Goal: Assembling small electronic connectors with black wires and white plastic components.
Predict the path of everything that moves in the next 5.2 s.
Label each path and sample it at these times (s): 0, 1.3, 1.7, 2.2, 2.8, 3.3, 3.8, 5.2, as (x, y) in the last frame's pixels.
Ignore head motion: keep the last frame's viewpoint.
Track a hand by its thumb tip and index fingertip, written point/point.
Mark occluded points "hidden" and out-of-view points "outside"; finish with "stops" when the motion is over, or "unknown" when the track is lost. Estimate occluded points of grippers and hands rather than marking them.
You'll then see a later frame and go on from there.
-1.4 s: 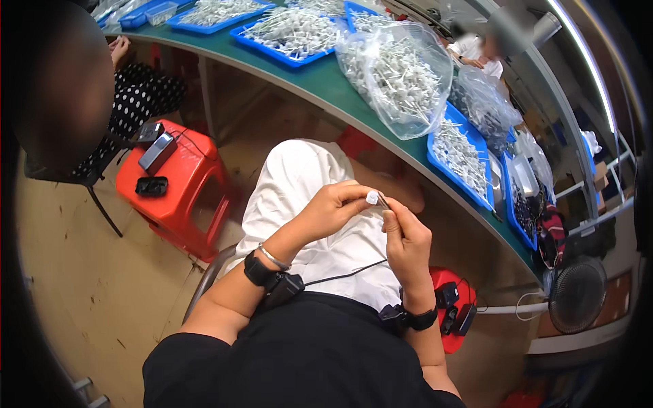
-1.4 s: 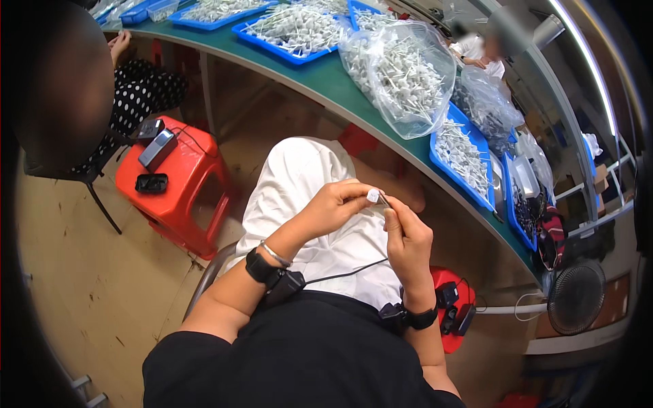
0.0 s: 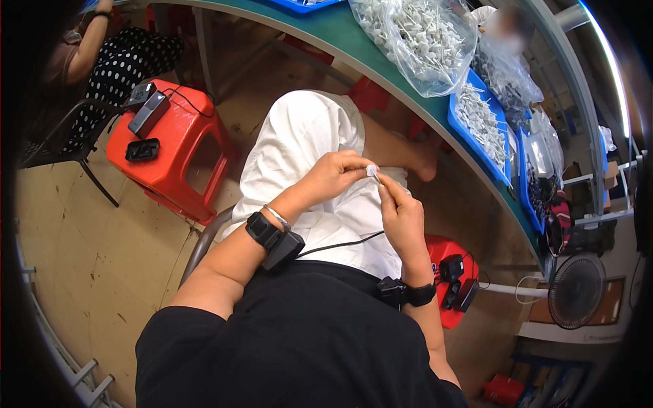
metal tweezers: (379, 181) (380, 186) (380, 185) (378, 188) (383, 188) (380, 191) (379, 194) hidden
left hand: (368, 173)/(374, 169) (367, 180)/(376, 174) (370, 179)/(376, 174) (367, 180)/(375, 174) (373, 179)/(380, 177) (371, 181)/(379, 177) (371, 186)/(381, 181) (371, 186)/(380, 182)
right hand: (380, 189)/(379, 177) (381, 195)/(379, 183) (382, 194)/(379, 181) (377, 199)/(374, 190) (386, 195)/(381, 187) (383, 198)/(374, 195) (380, 199)/(367, 199) unknown

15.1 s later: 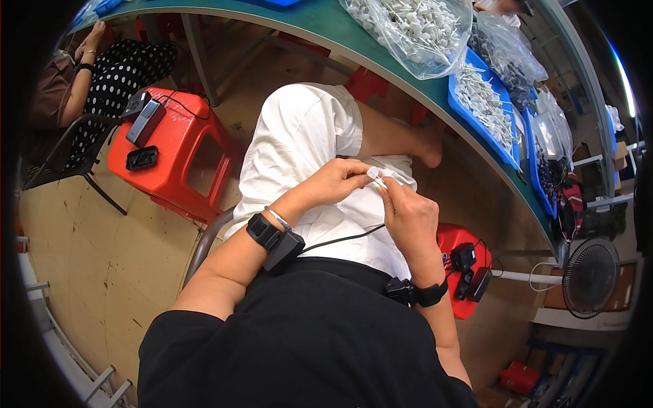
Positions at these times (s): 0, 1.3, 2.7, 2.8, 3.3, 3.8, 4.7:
left hand: (371, 178)/(378, 176) (372, 174)/(376, 170) (372, 181)/(376, 181) (371, 179)/(377, 178) (371, 182)/(374, 183) (375, 182)/(368, 192) (369, 179)/(373, 178)
right hand: (380, 190)/(387, 183) (380, 191)/(388, 185) (387, 198)/(397, 195) (386, 196)/(394, 189) (384, 195)/(391, 185) (384, 197)/(392, 189) (382, 195)/(390, 196)

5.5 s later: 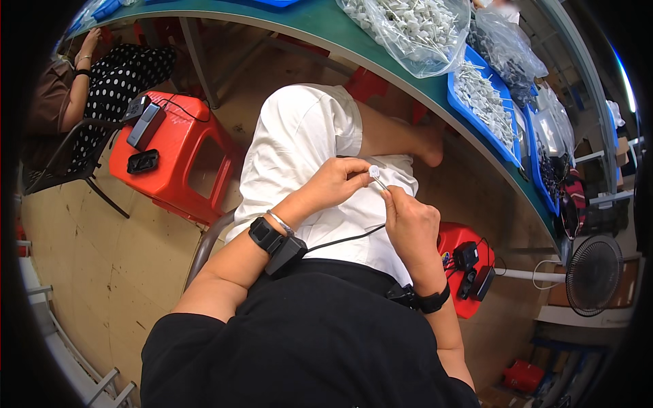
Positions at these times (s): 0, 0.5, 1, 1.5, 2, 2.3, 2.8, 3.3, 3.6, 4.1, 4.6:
small white plastic connector: (374, 171) (374, 171) (375, 171) (375, 170) (374, 170) (376, 173) (377, 178) (377, 177) (380, 182) (379, 181) (393, 197)
metal tweezers: (383, 186) (384, 186) (385, 187) (383, 188) (388, 187) (387, 189) (386, 189) (390, 193) (390, 194) (398, 201) (408, 211)
left hand: (371, 177)/(373, 176) (371, 177)/(373, 177) (371, 176)/(371, 175) (371, 175)/(372, 173) (376, 178)/(381, 179) (377, 179)/(385, 179) (375, 186)/(383, 184) (376, 185)/(385, 183) (377, 186)/(387, 184) (379, 192)/(391, 190) (390, 203)/(404, 198)

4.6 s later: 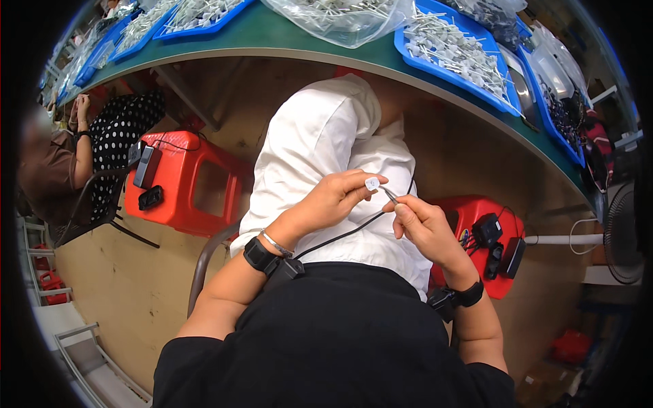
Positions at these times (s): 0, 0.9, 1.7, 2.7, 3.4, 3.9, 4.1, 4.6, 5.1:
left hand: (371, 191)/(386, 181) (374, 196)/(385, 191) (374, 195)/(381, 192) (372, 193)/(377, 191) (373, 194)/(376, 192) (375, 196)/(380, 193) (374, 196)/(381, 194) (375, 202)/(382, 202) (374, 203)/(383, 204)
right hand: (399, 206)/(386, 211) (391, 212)/(388, 218) (389, 214)/(396, 212) (392, 210)/(398, 212) (394, 209)/(401, 212) (393, 211)/(400, 206) (391, 211)/(397, 200) stops

